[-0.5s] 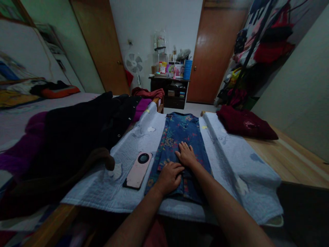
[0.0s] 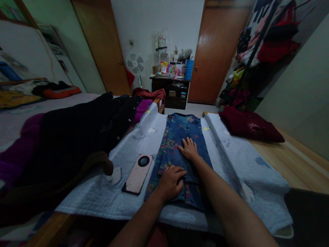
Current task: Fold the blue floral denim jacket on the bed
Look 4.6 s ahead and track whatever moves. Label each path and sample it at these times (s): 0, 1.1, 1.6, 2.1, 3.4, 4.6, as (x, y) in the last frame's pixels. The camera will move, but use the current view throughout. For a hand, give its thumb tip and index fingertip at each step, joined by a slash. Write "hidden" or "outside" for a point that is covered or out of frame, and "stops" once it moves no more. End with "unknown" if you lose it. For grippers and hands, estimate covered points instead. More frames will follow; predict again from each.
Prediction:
left hand: (181, 181)/(188, 174) (176, 156)/(173, 148) (176, 144)/(171, 137) (178, 148)/(171, 141) (174, 149)/(166, 142) (174, 154)/(171, 146)
right hand: (178, 146)/(183, 139) (179, 173)/(180, 159) (179, 172)/(181, 159) (178, 172)/(181, 159) (180, 180)/(181, 166) (185, 145)/(185, 146)

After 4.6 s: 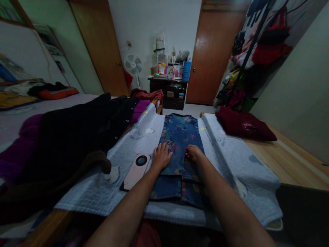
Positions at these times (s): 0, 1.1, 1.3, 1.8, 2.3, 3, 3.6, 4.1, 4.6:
left hand: (172, 153)/(169, 145) (171, 153)/(168, 145) (171, 153)/(168, 145) (170, 154)/(175, 151) (168, 152)/(172, 151) (168, 152)/(172, 146) (170, 152)/(166, 145) stops
right hand: (182, 144)/(183, 145) (176, 143)/(175, 141) (175, 141)/(175, 141) (177, 143)/(176, 140) (179, 147)/(178, 148) (174, 148)/(176, 148) (178, 146)/(177, 146) (179, 145)/(178, 144) (185, 142)/(185, 141)

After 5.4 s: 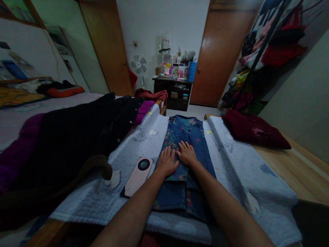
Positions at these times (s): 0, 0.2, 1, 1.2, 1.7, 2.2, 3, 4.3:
left hand: (179, 161)/(174, 150) (178, 161)/(174, 150) (173, 148)/(170, 141) (174, 150)/(170, 142) (177, 160)/(171, 151) (178, 162)/(174, 151) (180, 163)/(175, 152) (185, 178)/(189, 173)
right hand: (176, 151)/(179, 143) (176, 151)/(179, 143) (175, 148)/(175, 141) (176, 148)/(175, 141) (177, 148)/(175, 141) (178, 148)/(181, 140) (192, 158)/(196, 152) (192, 182)/(193, 170)

